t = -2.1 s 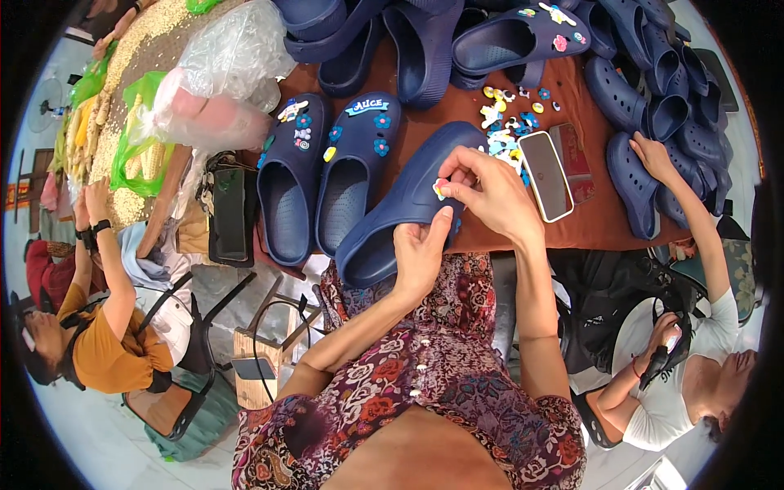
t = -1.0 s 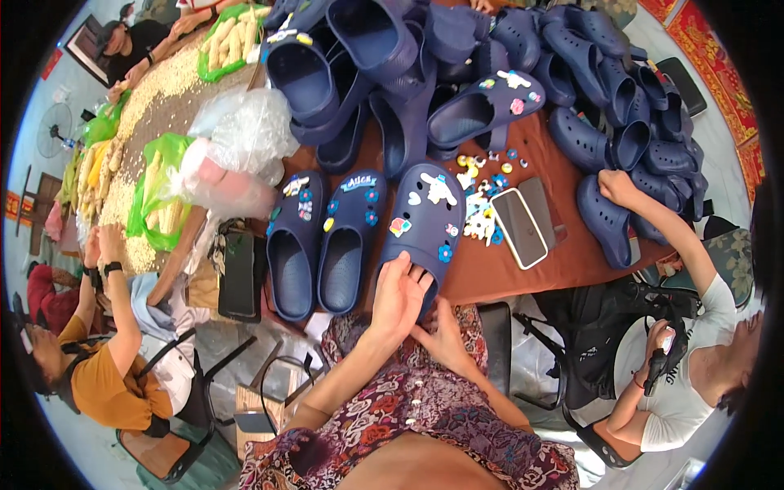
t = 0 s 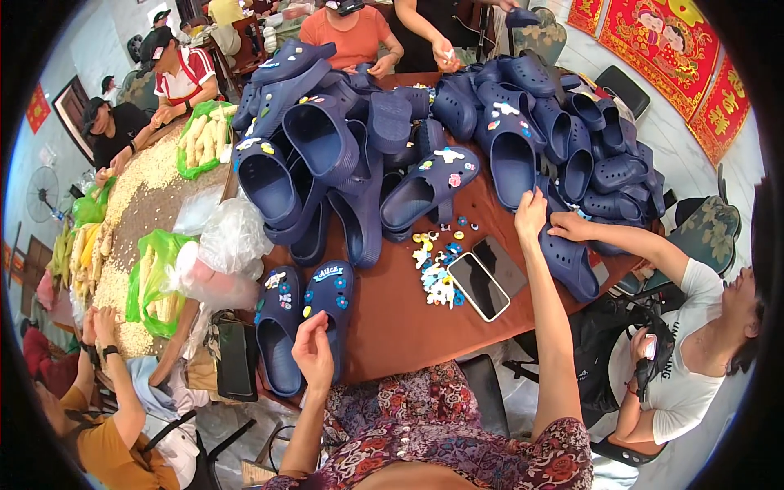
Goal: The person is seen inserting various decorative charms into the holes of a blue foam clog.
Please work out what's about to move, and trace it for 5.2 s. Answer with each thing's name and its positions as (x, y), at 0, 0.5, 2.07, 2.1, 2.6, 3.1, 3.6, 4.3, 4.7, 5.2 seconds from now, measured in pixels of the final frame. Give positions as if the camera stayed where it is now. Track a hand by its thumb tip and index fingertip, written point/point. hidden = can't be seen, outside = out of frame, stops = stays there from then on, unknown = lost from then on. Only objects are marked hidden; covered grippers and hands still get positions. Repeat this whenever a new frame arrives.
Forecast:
navy foam clog with charms: (511, 147) (485, 166) (482, 180) (482, 180) (482, 180) (482, 180) hidden hidden hidden hidden
navy foam clog with pink and white charms: (429, 186) (429, 186) (429, 186) (429, 186) (429, 186) (462, 240) (427, 149) (431, 192) stops
navy foam clog: hidden hidden (501, 138) (497, 139) (490, 127) (483, 94) (481, 175) (406, 324) (388, 331) (387, 331)
small multicolored charm: (494, 125) (465, 140) (468, 155) (468, 155) (468, 155) (468, 155) hidden hidden hidden hidden
left hand: (321, 326)/(324, 315) (323, 330)/(325, 317) (344, 340)/(353, 325) (345, 340)/(355, 325) (468, 284)/(460, 238) (439, 258)/(447, 224) (426, 172)/(420, 168) (366, 268)/(370, 247) (387, 358)/(393, 344) (398, 353)/(394, 336)
right hand: (529, 191)/(536, 186) (501, 194)/(505, 195) (502, 152)/(509, 166) (503, 154)/(510, 167) (506, 133)/(511, 142) (503, 111)/(501, 112) (491, 264)/(511, 239) (436, 387)/(449, 361) (407, 395)/(419, 370) (442, 303)/(445, 291)

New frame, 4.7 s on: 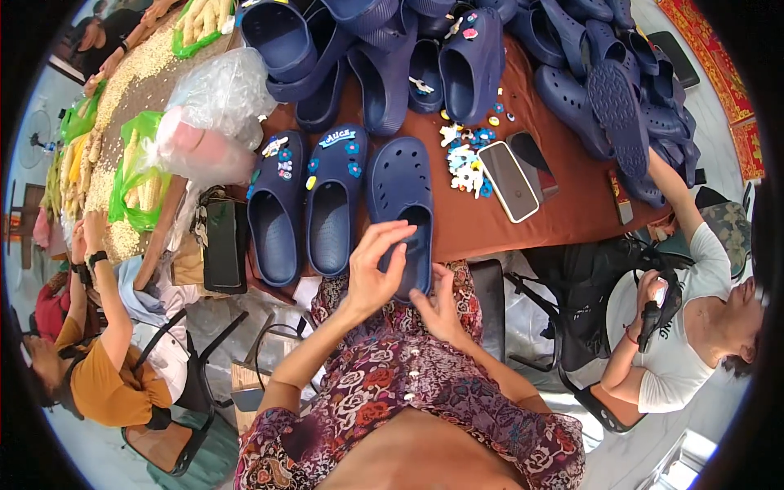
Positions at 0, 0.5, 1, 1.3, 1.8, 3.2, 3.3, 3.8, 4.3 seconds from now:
navy foam clog: (401, 214) (402, 213) (401, 211) (399, 214) (394, 225) (391, 237) (390, 237) (391, 239) (388, 245)
white cartoon dog charm: hidden (463, 182) (463, 179) (470, 171) (421, 175) (420, 191) (414, 188) (418, 192) (425, 205)
left hand: (400, 245)/(411, 228) (413, 240)/(408, 220) (388, 215)/(408, 204) (389, 219)/(406, 212) (397, 233)/(400, 220) (392, 210)/(405, 196) (396, 207)/(411, 193) (392, 215)/(409, 202) (385, 221)/(401, 210)
right hand: (414, 292)/(431, 265) (466, 191)/(472, 178) (463, 187)/(469, 174) (469, 174)/(471, 166) (427, 169)/(422, 162) (425, 181)/(425, 169) (421, 181)/(420, 173) (425, 191)/(424, 167) (425, 209)/(420, 180)

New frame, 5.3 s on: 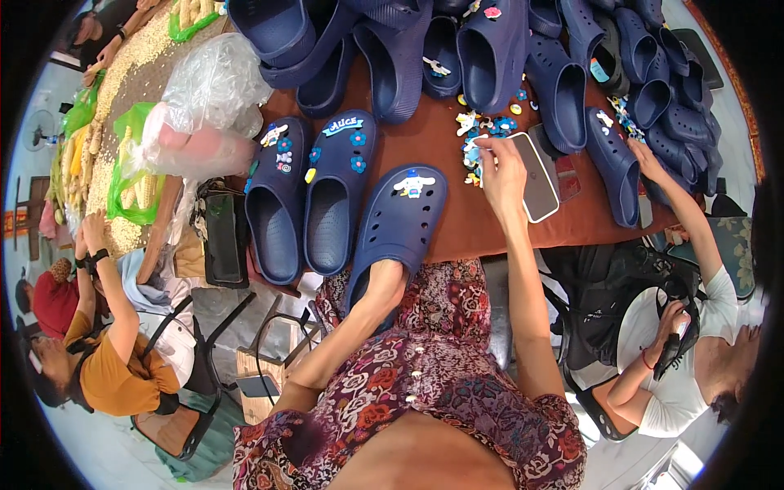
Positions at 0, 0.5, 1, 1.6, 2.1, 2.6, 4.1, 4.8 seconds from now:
round pink and blue charm: hidden hidden hidden hidden (458, 177) (435, 204) (426, 195) (427, 193)
small yellow and white charm: hidden hidden hidden hidden hidden hidden (467, 178) (452, 211)
left hand: (402, 238)/(401, 223) (405, 228)/(407, 216) (405, 230)/(402, 218) (417, 253)/(420, 239) (405, 243)/(420, 222) (424, 255)/(428, 238) (414, 233)/(417, 216) (412, 226)/(407, 213)
right hand: (483, 151)/(480, 144) (480, 146)/(481, 135) (491, 175)/(488, 168) (468, 170)/(472, 164) (459, 183)/(464, 175) (441, 207)/(442, 196) (478, 182)/(476, 171) (457, 208)/(461, 205)

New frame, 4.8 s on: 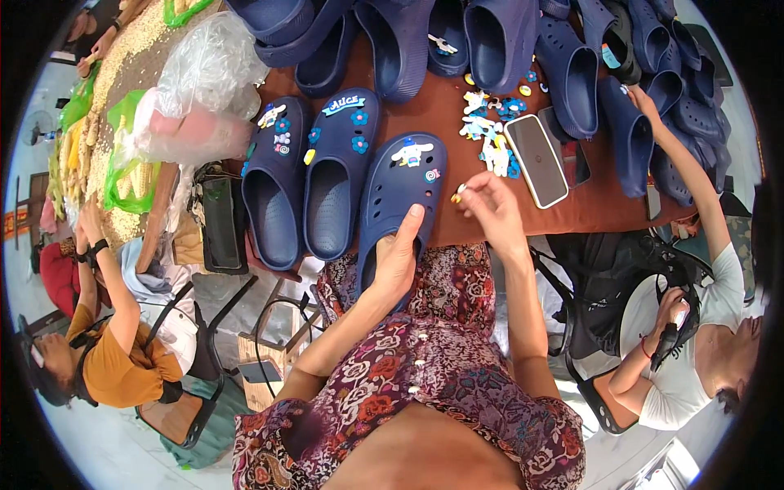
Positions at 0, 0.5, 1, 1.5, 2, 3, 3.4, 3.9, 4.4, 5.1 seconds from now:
white cartoon dog charm: (412, 152) (413, 153) (419, 157) (413, 147) (416, 147) (418, 147) (417, 149) (447, 156) hidden hidden
round pink and blue charm: (432, 174) (434, 175) (439, 183) (435, 168) (439, 167) (438, 167) (438, 169) (458, 184) hidden hidden
small yellow and white charm: (458, 194) (436, 208) (437, 220) (436, 198) (438, 196) (440, 199) (440, 201) (456, 215) hidden hidden
blue flower charm: hidden hidden hidden hidden hidden hidden hidden (478, 133) (436, 191) (434, 194)
left hand: (417, 208)/(411, 195) (416, 212)/(413, 199) (427, 230)/(416, 214) (422, 216)/(437, 219) (388, 210)/(412, 201) (384, 213)/(402, 210) (383, 213)/(401, 208) (407, 217)/(417, 198) (428, 228)/(424, 201) (427, 229)/(422, 199)
right hand: (464, 191)/(468, 188) (441, 207)/(438, 201) (441, 218)/(442, 216) (442, 203)/(440, 194) (439, 204)/(441, 190) (486, 118)/(489, 112) (474, 120)/(486, 112) (487, 131)/(479, 128) (444, 190)/(442, 180) (447, 196)/(445, 184)

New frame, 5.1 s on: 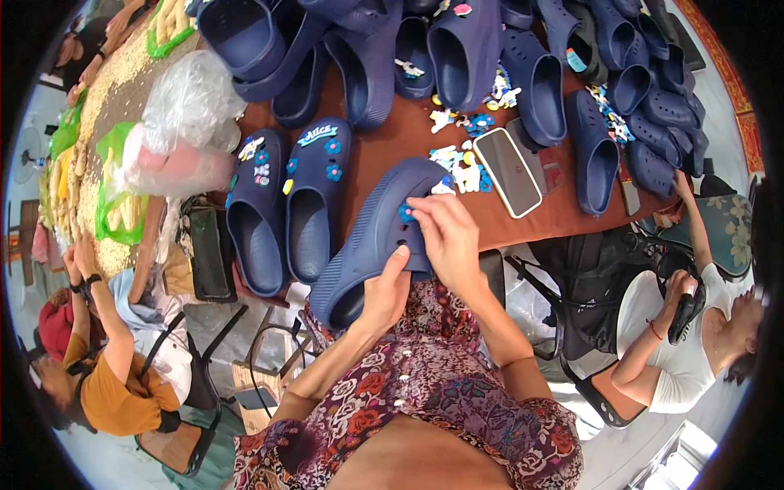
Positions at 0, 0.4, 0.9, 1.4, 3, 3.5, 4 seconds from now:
navy foam clog: (381, 239) (391, 233) (403, 234) (395, 235) (385, 232) stops
left hand: (403, 247)/(397, 218) (388, 239)/(399, 220) (380, 247)/(394, 231) (390, 243)/(397, 226) (402, 242)/(405, 228) (400, 239)/(401, 226) (401, 230)/(397, 222)
right hand: (419, 213)/(416, 202) (455, 192)/(450, 180) (463, 132)/(468, 118) (468, 118)/(474, 117) (405, 229)/(405, 222) (409, 230)/(403, 224) (440, 231)/(434, 224)

